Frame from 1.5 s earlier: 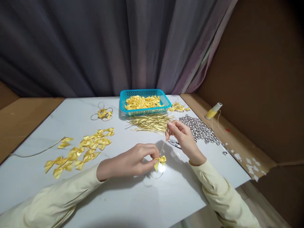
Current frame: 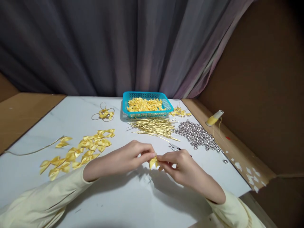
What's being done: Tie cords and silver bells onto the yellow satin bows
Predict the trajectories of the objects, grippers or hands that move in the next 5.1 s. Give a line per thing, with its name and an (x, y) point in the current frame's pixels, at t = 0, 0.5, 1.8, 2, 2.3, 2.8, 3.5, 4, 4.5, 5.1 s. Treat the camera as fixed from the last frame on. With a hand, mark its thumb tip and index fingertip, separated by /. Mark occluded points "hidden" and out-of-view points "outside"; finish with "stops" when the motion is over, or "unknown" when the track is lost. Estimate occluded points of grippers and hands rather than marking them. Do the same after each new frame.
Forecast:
yellow satin bow with silver bell: (154, 162) (157, 153) (151, 162) (151, 166) (150, 164) (152, 161) stops
left hand: (157, 154)/(155, 164) (159, 150)/(155, 163) (149, 159)/(143, 167) (147, 163)/(141, 170) (150, 159)/(146, 169) (152, 158)/(150, 168) (150, 151)/(149, 152) (148, 160)/(142, 168) (149, 157)/(150, 163) (152, 153)/(148, 162)
right hand: (161, 163)/(154, 171) (162, 159)/(167, 149) (159, 162)/(154, 166) (158, 164)/(155, 168) (158, 162)/(155, 162) (159, 161)/(155, 159) (161, 159)/(156, 159) (160, 162)/(154, 163) (159, 162)/(152, 160) (159, 157)/(151, 158)

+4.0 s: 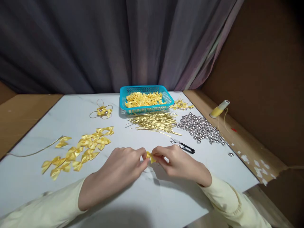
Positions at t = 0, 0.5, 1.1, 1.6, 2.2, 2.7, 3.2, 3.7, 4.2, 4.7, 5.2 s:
left hand: (146, 158)/(140, 166) (146, 155)/(148, 161) (149, 152)/(146, 160) (150, 149)/(152, 146) (151, 149)/(152, 153) (152, 148)/(151, 159) (152, 147)/(153, 157) (151, 152)/(153, 155) (148, 153)/(151, 155) (148, 155)/(149, 161) (150, 152)/(151, 157)
right hand: (159, 159)/(153, 161) (158, 159)/(151, 158) (158, 155)/(149, 156) (159, 152)/(151, 153) (160, 152)/(151, 153) (160, 151)/(151, 153) (160, 150)/(151, 151) (160, 151)/(152, 154) (161, 155)/(149, 158) (161, 156)/(149, 158) (161, 153)/(152, 155)

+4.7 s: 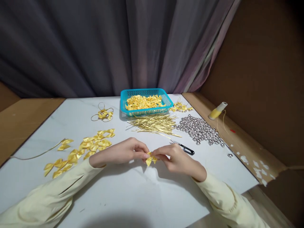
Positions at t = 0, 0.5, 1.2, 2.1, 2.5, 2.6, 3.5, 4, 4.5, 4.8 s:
yellow satin bow with silver bell: (152, 159) (152, 157) (153, 156) (151, 154) (151, 148) (150, 141) (154, 129) (158, 132) stops
thin gold cord loop: hidden hidden (158, 167) (166, 172) (165, 173) (162, 159) (156, 136) (156, 140) stops
left hand: (148, 156)/(149, 162) (150, 153)/(151, 158) (151, 152)/(152, 159) (148, 151)/(148, 158) (148, 146)/(148, 151) (147, 140)/(147, 145) (153, 132)/(153, 137) (158, 134)/(156, 140) stops
right hand: (161, 157)/(150, 159) (161, 155)/(152, 156) (160, 162)/(153, 149) (170, 165)/(166, 166) (172, 168)/(165, 162) (167, 158)/(164, 155) (154, 139)/(147, 141) (156, 139)/(151, 145) (158, 141)/(156, 150) (159, 141)/(158, 149)

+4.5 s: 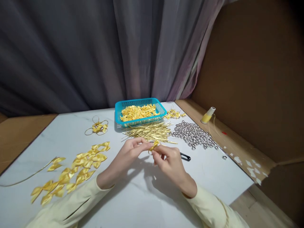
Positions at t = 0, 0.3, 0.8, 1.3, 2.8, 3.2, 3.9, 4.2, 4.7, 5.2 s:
thin gold cord loop: (151, 152) (152, 152) (153, 151) (156, 148) hidden hidden hidden hidden (154, 152) (154, 150)
left hand: (153, 143)/(151, 152) (152, 144)/(153, 150) (156, 147)/(154, 150) (153, 142)/(151, 147) (156, 148)/(156, 150) (154, 146)/(155, 148) (151, 145)/(153, 144) (150, 145)/(152, 144) (151, 149)/(155, 154) (149, 149)/(152, 155)
right hand: (155, 152)/(153, 161) (156, 151)/(155, 160) (156, 150)/(154, 158) (160, 148)/(157, 149) (156, 151)/(156, 160) (156, 151)/(155, 159) (157, 148)/(157, 145) (155, 148)/(159, 148) (159, 147)/(159, 147) (159, 152)/(159, 144)

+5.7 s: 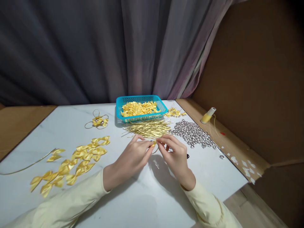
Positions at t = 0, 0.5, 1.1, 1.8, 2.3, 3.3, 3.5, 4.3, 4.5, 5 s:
left hand: (153, 145)/(154, 152) (154, 148)/(156, 153) (154, 145)/(157, 147) (150, 143)/(153, 145) (153, 145)/(154, 150) (154, 147)/(156, 151) (154, 147)/(157, 149) (151, 143)/(155, 144) stops
right hand: (160, 143)/(155, 142) (161, 142)/(157, 143) (162, 143)/(158, 145) (157, 148)/(157, 149) (157, 144)/(156, 144) (159, 144)/(156, 145) (159, 144)/(156, 145) (157, 148)/(155, 146) (158, 149)/(155, 149) (157, 149)/(153, 149)

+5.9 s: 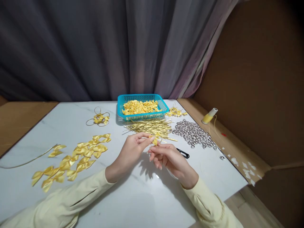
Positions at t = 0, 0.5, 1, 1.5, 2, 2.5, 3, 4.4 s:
yellow satin bow with silver bell: (154, 140) (156, 140) (156, 142) (159, 146) (162, 147) (161, 145) (162, 145) (164, 146)
thin gold cord loop: (159, 140) (160, 138) (161, 145) (162, 152) stops
left hand: (156, 137)/(156, 141) (157, 139)/(157, 142) (158, 140)/(157, 146) (161, 145)/(161, 150) (162, 144)/(163, 150) (163, 143)/(164, 148) (165, 143)/(168, 145) (166, 144)/(166, 148)
right hand: (151, 149)/(149, 154) (150, 147)/(150, 155) (170, 135)/(167, 133) (163, 141)/(166, 147) (164, 143)/(167, 147) (165, 142)/(167, 146) (166, 142)/(168, 147) (167, 142)/(169, 146)

